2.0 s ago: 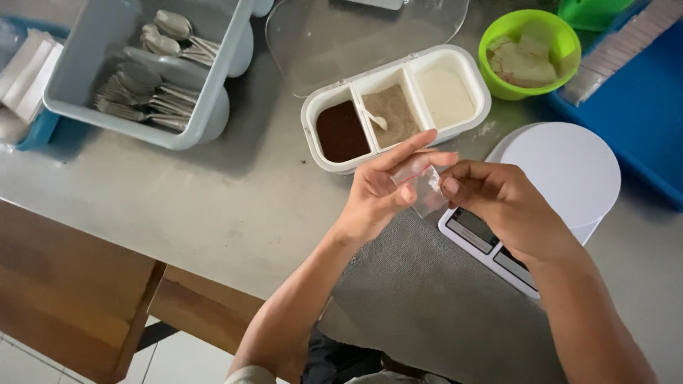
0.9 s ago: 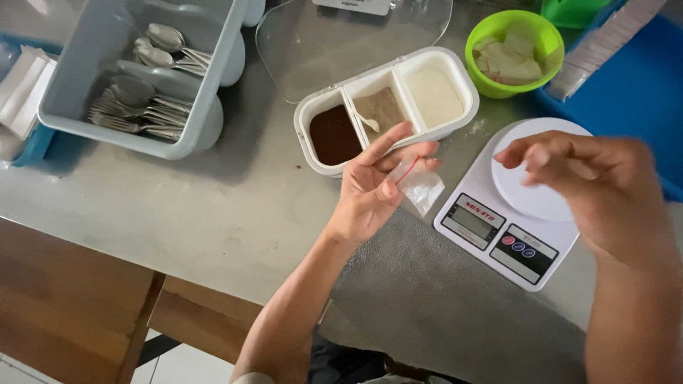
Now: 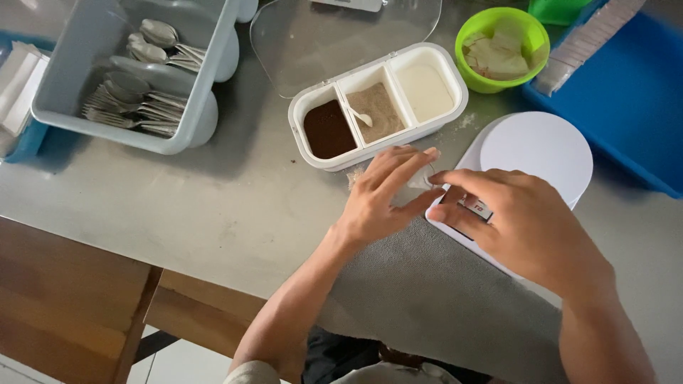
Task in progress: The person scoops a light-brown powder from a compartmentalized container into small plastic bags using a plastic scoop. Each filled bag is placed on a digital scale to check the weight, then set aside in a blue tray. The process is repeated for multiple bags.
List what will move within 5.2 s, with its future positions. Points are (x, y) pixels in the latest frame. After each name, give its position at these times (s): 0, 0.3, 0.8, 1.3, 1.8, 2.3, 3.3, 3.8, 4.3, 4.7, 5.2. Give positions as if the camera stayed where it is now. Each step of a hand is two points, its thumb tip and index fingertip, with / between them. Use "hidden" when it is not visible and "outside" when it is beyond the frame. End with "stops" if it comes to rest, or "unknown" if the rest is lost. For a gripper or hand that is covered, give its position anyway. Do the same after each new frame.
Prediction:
small clear zip bag with red seal: (423, 178) (421, 190) (424, 182) (427, 174) (430, 184) (429, 194) (424, 190) (421, 193) (422, 181) (452, 168) (425, 212)
left hand: (440, 187)/(432, 154) (439, 190)/(437, 161) (437, 185)/(437, 158) (441, 184)/(429, 149) (444, 197)/(439, 166) (444, 202)/(441, 178) (386, 187)/(441, 188) (380, 190)/(437, 180) (377, 194)/(440, 178) (424, 194)/(427, 164) (440, 223)/(459, 198)
right hand: (433, 218)/(436, 182) (414, 217)/(423, 188) (423, 185)/(425, 183) (437, 184)/(431, 185) (426, 221)/(399, 210) (448, 224)/(399, 199) (440, 235)/(401, 189) (439, 238)/(402, 194) (439, 237)/(437, 235) (448, 226)/(429, 165) (442, 257)/(451, 240)

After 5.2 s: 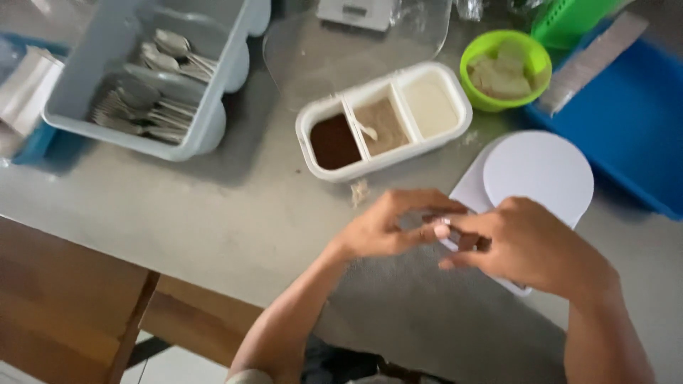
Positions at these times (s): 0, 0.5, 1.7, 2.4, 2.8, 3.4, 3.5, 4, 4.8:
small clear zip bag with red seal: (432, 222) (426, 210) (308, 122) (345, 117) (355, 131) stops
small white plastic scoop: (366, 129) (366, 129) (392, 114) (391, 107) (416, 126) (405, 137) (404, 137) (408, 124) (415, 114)
left hand: (450, 232)/(468, 209) (446, 230)/(458, 190) (325, 129)/(292, 97) (363, 128)/(342, 94) (373, 137)/(352, 105) (376, 143)/(352, 101) (375, 143)/(351, 101) (372, 139)/(348, 98) (372, 141)/(356, 98)
right hand: (448, 267)/(457, 250) (454, 232)/(445, 222) (394, 117)/(392, 102) (394, 111)/(391, 102) (423, 124)/(427, 109) (407, 134)/(408, 133) (411, 132)/(409, 130) (429, 116)/(428, 114) (446, 104)/(438, 99)

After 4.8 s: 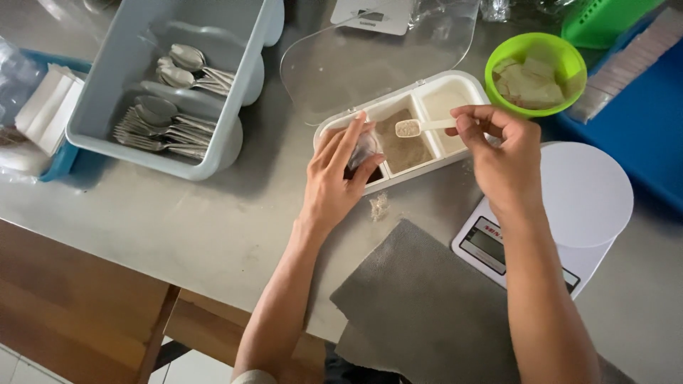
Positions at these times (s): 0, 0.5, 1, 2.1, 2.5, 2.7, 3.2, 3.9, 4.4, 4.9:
small clear zip bag with red seal: (362, 148) (369, 148) (375, 154) (355, 144) (349, 133) (347, 130) (332, 133) (322, 133) stops
small white plastic scoop: (427, 126) (412, 138) (411, 146) (441, 120) (414, 154) (428, 147) (423, 152) (420, 148) (419, 139) (429, 126)
left hand: (381, 155)/(363, 114) (390, 158)/(372, 117) (390, 165)/(378, 125) (378, 151)/(348, 112) (364, 139)/(335, 104) (357, 141)/(333, 103) (317, 136)/(319, 99) (297, 132)/(309, 100) stops
right hand: (460, 115)/(451, 110) (441, 124)/(434, 122) (417, 144)/(418, 135) (457, 125)/(464, 121) (424, 162)/(417, 153) (439, 145)/(441, 136) (423, 148)/(424, 138) (432, 136)/(437, 131) (443, 126)/(448, 126) (458, 120)/(459, 115)

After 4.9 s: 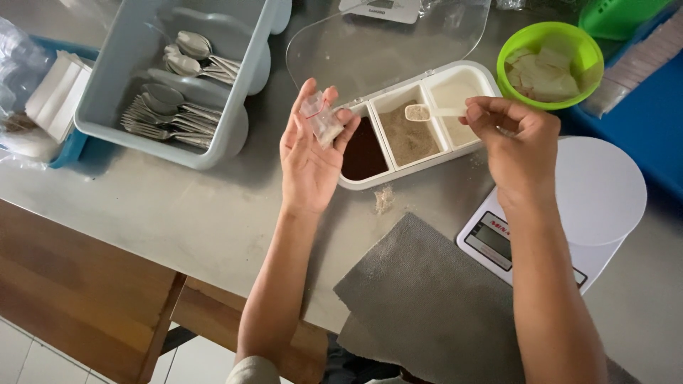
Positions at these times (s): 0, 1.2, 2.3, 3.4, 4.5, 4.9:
small clear zip bag with red seal: (321, 119) (377, 144) (373, 141) (351, 134) (398, 151) (397, 144)
small white plastic scoop: (437, 112) (417, 129) (417, 122) (428, 140) hidden hidden
left hand: (298, 117)/(314, 83) (395, 154)/(384, 120) (389, 146)/(382, 115) (362, 150)/(329, 84) (356, 165)/(382, 103) (357, 157)/(411, 142)
right hand: (467, 106)/(468, 101) (453, 114)/(450, 106) (452, 110)/(453, 111) (442, 121)/(443, 110) (408, 141)/(409, 139) (410, 135)/(409, 128)

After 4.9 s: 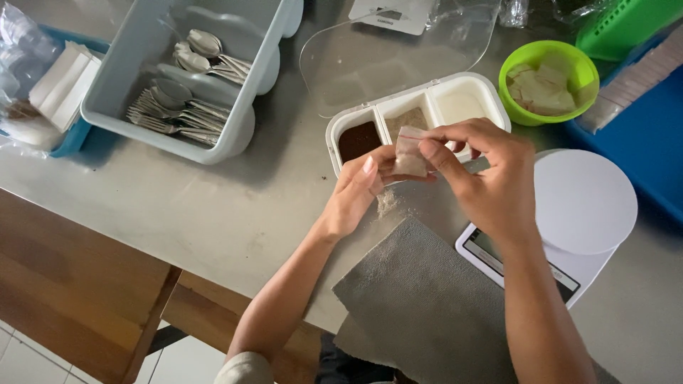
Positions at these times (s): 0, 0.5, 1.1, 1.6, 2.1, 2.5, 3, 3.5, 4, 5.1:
small clear zip bag with red seal: (412, 151) (418, 151) (408, 154) (408, 159) (414, 166) (420, 167) (420, 167) (425, 157) (436, 159) (572, 182)
left hand: (375, 161)/(424, 151) (371, 158)/(416, 149) (401, 161)/(403, 137) (410, 176)/(409, 135) (411, 193)/(438, 175) (395, 196)/(438, 178) (395, 195)/(437, 178) (413, 202)/(436, 184) (418, 198)/(431, 191) (424, 191)/(434, 177)
right hand: (425, 143)/(424, 136) (428, 142)/(431, 140) (417, 155)/(418, 148) (417, 155)/(417, 154) (417, 158)/(421, 154) (425, 148)/(429, 149) (427, 148)/(432, 147) (433, 144)/(435, 143) (439, 169)/(451, 132) (643, 163)/outside

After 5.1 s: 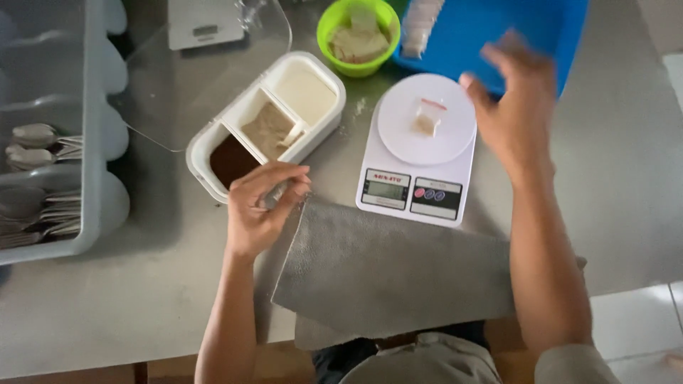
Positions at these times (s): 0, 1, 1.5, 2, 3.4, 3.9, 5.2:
small clear zip bag with red seal: (428, 117) (437, 120) (442, 117) (442, 117) (442, 117) (442, 117) (447, 121)
left hand: (305, 187)/(306, 171) (297, 181)/(303, 172) (289, 177)/(295, 162) (290, 175)/(268, 137) (283, 178)/(281, 159) (285, 179)/(288, 166) (285, 182)/(291, 175)
right hand: (464, 79)/(486, 49) (445, 103)/(450, 118) (508, 75)/(521, 104) (500, 85)/(481, 98) (477, 82)/(476, 110) (433, 115)/(450, 128) (452, 102)/(466, 102)

